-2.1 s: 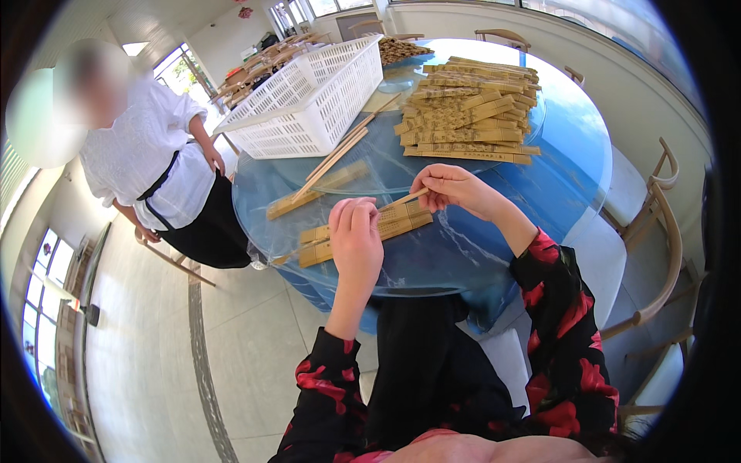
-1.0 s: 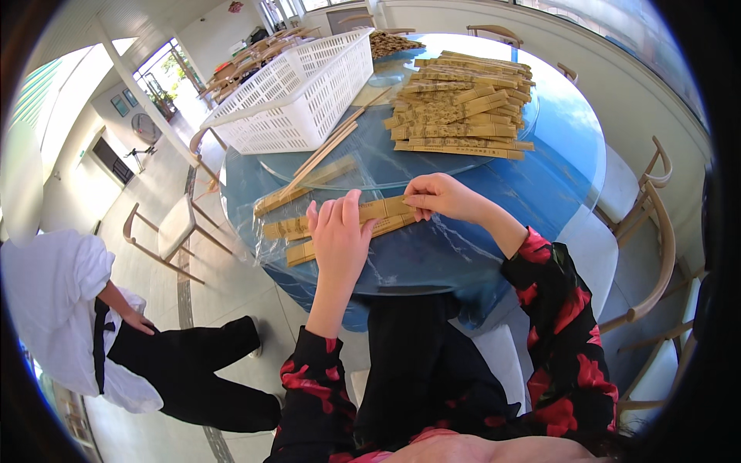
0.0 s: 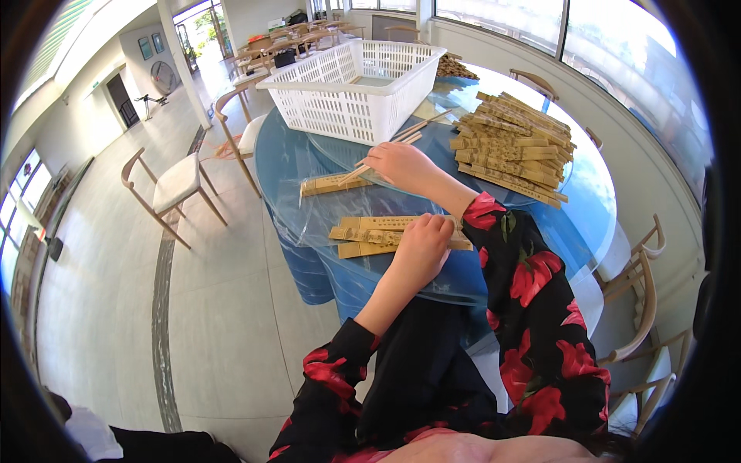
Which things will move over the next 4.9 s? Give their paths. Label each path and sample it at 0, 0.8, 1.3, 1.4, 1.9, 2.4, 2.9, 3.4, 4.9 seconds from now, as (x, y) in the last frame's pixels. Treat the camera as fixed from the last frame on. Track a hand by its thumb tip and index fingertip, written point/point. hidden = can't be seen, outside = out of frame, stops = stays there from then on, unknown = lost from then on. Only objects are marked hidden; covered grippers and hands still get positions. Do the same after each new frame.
printed brown paper chopstick sleeve: (393, 237) (372, 234) (398, 230) (385, 235) (390, 236) (385, 244) (378, 239) (389, 240) (401, 245)
wooden chopstick: (380, 160) (440, 157) (495, 197) (482, 197) (487, 203) (472, 213) (448, 203) (432, 222) hidden
left hand: (443, 248)/(446, 229) (427, 237)/(424, 223) (413, 226)/(406, 211) (406, 225)/(399, 211) (408, 227)/(403, 210) (413, 238)/(414, 219) (398, 223)/(399, 212) (409, 230)/(416, 220) (428, 233)/(432, 230)
right hand: (378, 171)/(372, 165) (433, 171)/(416, 162) (475, 200)/(473, 199) (468, 204)/(467, 203) (464, 209)/(463, 208) (446, 226)/(436, 210) (478, 195)/(478, 190) (447, 224)/(444, 215) (449, 229)/(430, 219)

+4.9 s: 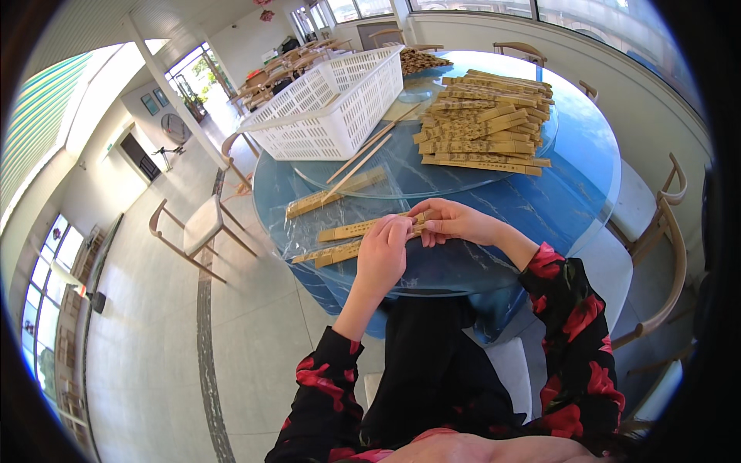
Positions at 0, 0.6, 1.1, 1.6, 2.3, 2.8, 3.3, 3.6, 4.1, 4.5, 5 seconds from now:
printed brown paper chopstick sleeve: (353, 247) (361, 240) (365, 242) (397, 220) (505, 78) (493, 68) (493, 68) (493, 68) (493, 68) hidden hidden
left hand: (407, 230)/(408, 227) (418, 244)/(420, 237) (414, 239)/(413, 232) (415, 242)/(409, 229) (417, 243)/(414, 232) (409, 241)/(409, 232) (401, 237)/(399, 223) (401, 239)/(401, 226) (401, 239)/(399, 227) (400, 239)/(398, 227) (380, 231)/(380, 225)
right hand: (425, 223)/(408, 217) (429, 239)/(411, 226) (420, 225)/(406, 220) (449, 215)/(441, 211) (538, 90)/(538, 93) (447, 151)/(444, 146) (427, 215)/(428, 208) (433, 239)/(431, 221) (435, 234)/(431, 223) (434, 223)/(433, 219) (434, 207)/(422, 206)

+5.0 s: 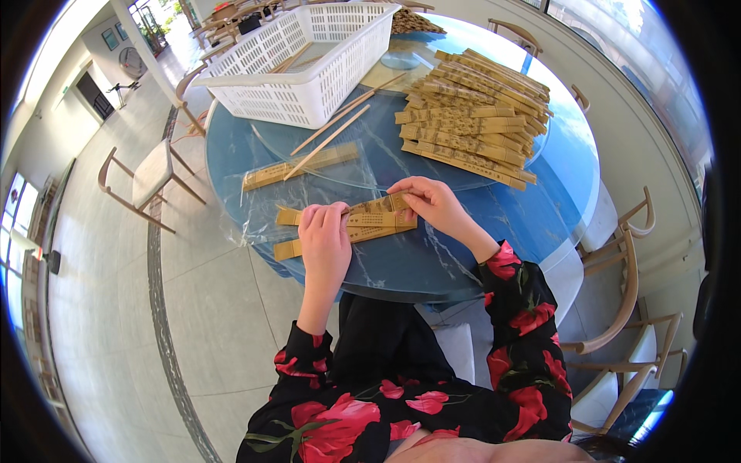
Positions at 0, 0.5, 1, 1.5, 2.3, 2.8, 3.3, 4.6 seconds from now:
printed brown paper chopstick sleeve: (351, 211) (374, 196) (315, 182) (312, 207) (328, 227) (323, 227) (334, 212) (324, 239)
left hand: (344, 215)/(345, 209) (334, 216)/(335, 211) (328, 223)/(325, 229) (343, 224)/(341, 217) (363, 236)/(360, 231) (367, 245)/(365, 246) (369, 229)/(375, 211) (378, 238)/(377, 218)
right hand: (404, 196)/(392, 193) (443, 155)/(431, 147) (387, 212)/(373, 205) (384, 234)/(376, 226) (382, 236)/(380, 237) (383, 218)/(382, 219) (387, 219)/(387, 218) (392, 228)/(394, 224)

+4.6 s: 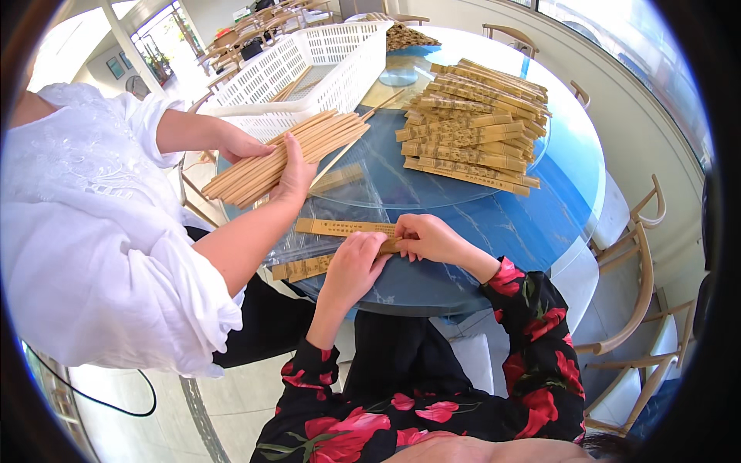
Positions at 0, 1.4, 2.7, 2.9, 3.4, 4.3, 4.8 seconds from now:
printed brown paper chopstick sleeve: (332, 260) (354, 248) (348, 253) (348, 254) (330, 259) (326, 261) (324, 262)
right hand: (398, 245)/(400, 241) (391, 245)/(393, 241) (393, 246)/(395, 246) (392, 244)/(395, 245) (391, 237)/(389, 237) (352, 187)/(349, 184) (419, 149)/(416, 136)

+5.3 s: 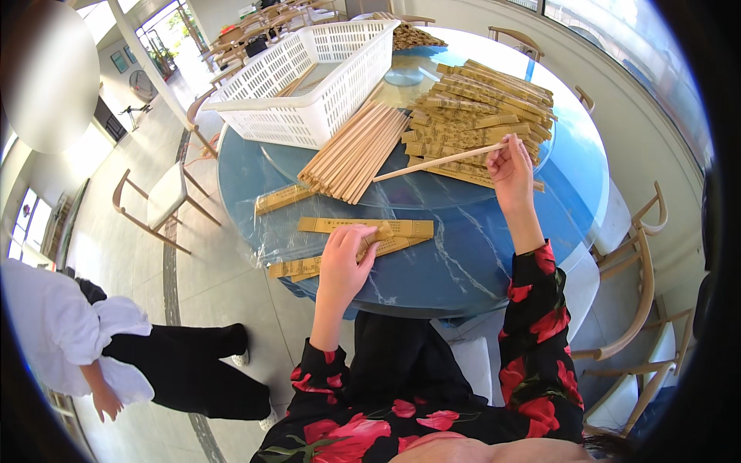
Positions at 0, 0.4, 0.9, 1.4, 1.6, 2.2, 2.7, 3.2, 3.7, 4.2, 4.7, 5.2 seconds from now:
printed brown paper chopstick sleeve: (320, 263) (319, 264) (319, 263) (311, 269) (311, 271) (309, 269) (311, 267) (308, 267) (310, 265) (288, 234) (291, 235) (293, 218)
wooden chopstick: (441, 161) (439, 189) (436, 191) (434, 193) (432, 195) (427, 200) (429, 198) (398, 224) (386, 236) (379, 235) stops
left hand: (374, 244)/(370, 230) (369, 244)/(364, 231) (368, 243)/(361, 225) (354, 237)/(355, 232) (351, 236)/(353, 236) (350, 234)/(350, 231) (350, 231)/(350, 231) (356, 232)/(355, 232) (363, 241)/(363, 236) (345, 235)/(344, 214) (343, 235)/(344, 221) (347, 237)/(352, 233)
right hand: (514, 137)/(506, 139) (500, 141)/(495, 148) (492, 146)/(481, 154) (483, 151)/(472, 162) (481, 153)/(470, 164) (477, 161)/(465, 171) (474, 163)/(462, 176) (433, 199)/(424, 206) (414, 222)/(410, 228) (404, 229)/(397, 235) (404, 236)/(400, 231) (397, 242)/(399, 235)

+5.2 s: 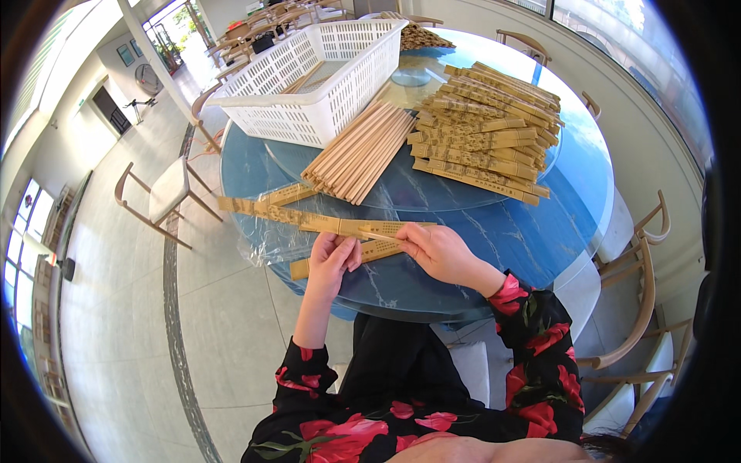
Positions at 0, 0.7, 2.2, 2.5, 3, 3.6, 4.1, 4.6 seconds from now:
printed brown paper chopstick sleeve: (295, 218) (317, 230) (317, 237) (309, 235) stops
wooden chopstick: hidden hidden hidden hidden (384, 167) (455, 153) (439, 185) (432, 183)
left hand: (349, 238)/(354, 234) (341, 235)/(348, 226) (345, 235)/(349, 231) (317, 224)/(325, 222) (304, 225)/(312, 223) (306, 228)/(313, 225) (310, 231)/(314, 227) (314, 232)/(316, 226)
right hand: (399, 244)/(402, 238) (396, 248)/(393, 242) (403, 237)/(386, 233) (399, 217)/(391, 202) (371, 212)/(363, 202) (528, 138)/(528, 136) (509, 145)/(508, 144) (501, 147)/(491, 145)

